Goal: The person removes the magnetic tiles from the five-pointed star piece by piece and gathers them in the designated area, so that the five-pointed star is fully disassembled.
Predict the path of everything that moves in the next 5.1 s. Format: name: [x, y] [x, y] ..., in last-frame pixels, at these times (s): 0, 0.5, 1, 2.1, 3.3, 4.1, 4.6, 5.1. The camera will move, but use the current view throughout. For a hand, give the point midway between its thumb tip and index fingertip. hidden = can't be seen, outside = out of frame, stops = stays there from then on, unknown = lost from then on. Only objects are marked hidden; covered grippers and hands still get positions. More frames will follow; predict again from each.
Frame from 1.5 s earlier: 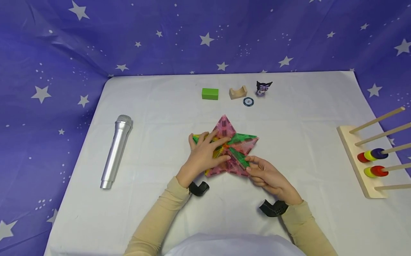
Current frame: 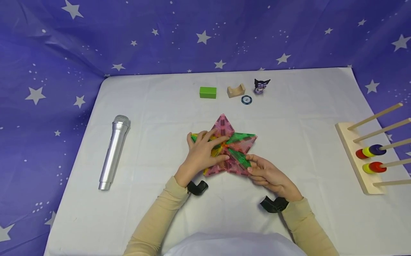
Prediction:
green triangular magnetic tile: [239, 157] [243, 160] [268, 132] [305, 110] stops
pink triangular magnetic tile: [234, 166] [234, 166] [234, 166] [234, 166] [234, 164] [234, 164] [273, 114] [283, 108]
right hand: [245, 166] [247, 166] [269, 139] [279, 127] [231, 167] [233, 167] [272, 116] [283, 106]

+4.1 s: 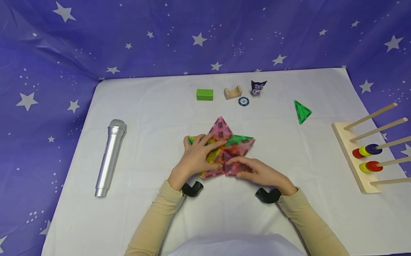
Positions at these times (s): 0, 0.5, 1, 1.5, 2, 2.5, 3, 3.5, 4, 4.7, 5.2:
pink triangular magnetic tile: [232, 167] [270, 116] [280, 109] [282, 112] stops
purple triangular magnetic tile: [231, 159] [231, 159] [231, 159] [231, 159] [231, 159] [229, 160] [230, 163] [229, 163] [229, 163] [228, 160] [247, 142]
right hand: [231, 170] [270, 117] [280, 107] [251, 136] [227, 159] [227, 161] [227, 163] [227, 164] [228, 163] [228, 161] [249, 140]

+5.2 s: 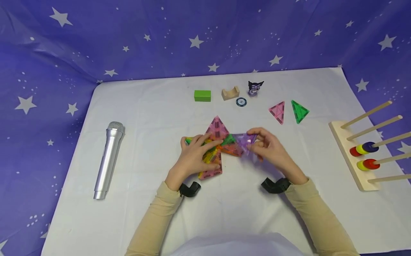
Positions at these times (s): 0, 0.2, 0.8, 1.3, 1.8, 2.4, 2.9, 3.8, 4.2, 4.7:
purple triangular magnetic tile: [245, 142] [251, 112] [253, 116] stops
pink triangular magnetic tile: [213, 172] [213, 172] [213, 172] [213, 172] [210, 172] [210, 172] [210, 172] [279, 145] [306, 135] [305, 137]
green triangular magnetic tile: [188, 141] [188, 141] [205, 151] [202, 153] stops
left hand: [220, 154] [220, 155] [218, 155] [211, 153] stops
right hand: [246, 140] [253, 113] [254, 115] [223, 158] [214, 162] stops

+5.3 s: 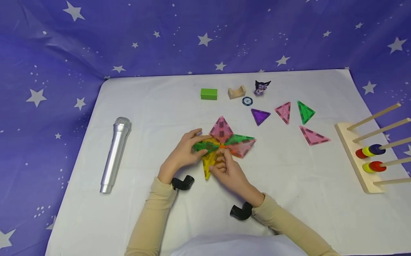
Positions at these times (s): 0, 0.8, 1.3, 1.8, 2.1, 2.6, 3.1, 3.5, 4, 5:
yellow triangular magnetic tile: [207, 165] [210, 165] [208, 165] [266, 138] [288, 139] stops
yellow triangular magnetic tile: [220, 159] [220, 159] [220, 159] [220, 159] [220, 159] [220, 159] [220, 159] [218, 159] [221, 158] [261, 138]
left hand: [208, 145] [205, 144] [205, 144] [205, 144] [205, 144] [205, 144] [205, 144] [205, 144] [205, 144] [199, 142]
right hand: [211, 162] [210, 165] [210, 167] [266, 142] [291, 138] [278, 139] [222, 165] [218, 162] [225, 158] [250, 136]

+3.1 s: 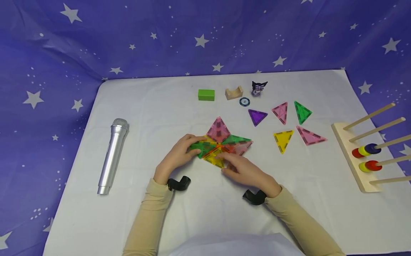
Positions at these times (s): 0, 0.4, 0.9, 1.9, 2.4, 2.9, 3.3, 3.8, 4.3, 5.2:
yellow triangular magnetic tile: [215, 159] [214, 159] [217, 158] [258, 138] stops
green triangular magnetic tile: [203, 148] [203, 148] [203, 148] [203, 148] [201, 149] [200, 150] [200, 150] [200, 151] [198, 152] [194, 115]
left hand: [203, 145] [202, 145] [202, 145] [196, 143] [197, 148] [197, 148] [197, 148] [197, 148] [195, 150] [190, 112]
right hand: [219, 165] [215, 162] [222, 158] [247, 136] [214, 146] stops

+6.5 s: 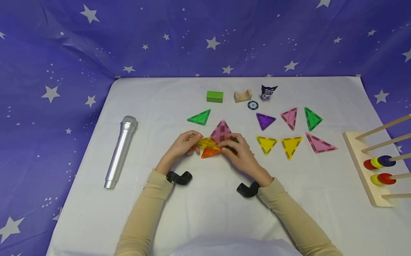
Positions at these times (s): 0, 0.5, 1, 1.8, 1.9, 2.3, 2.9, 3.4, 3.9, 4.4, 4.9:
yellow triangular magnetic tile: [206, 143] [208, 145] [207, 145] [206, 145] [206, 145] [206, 144] [204, 142] [207, 144] [172, 117] stops
left hand: [202, 138] [205, 144] [204, 145] [203, 143] [203, 143] [202, 143] [201, 141] [202, 143] [168, 115] [174, 121] [212, 152]

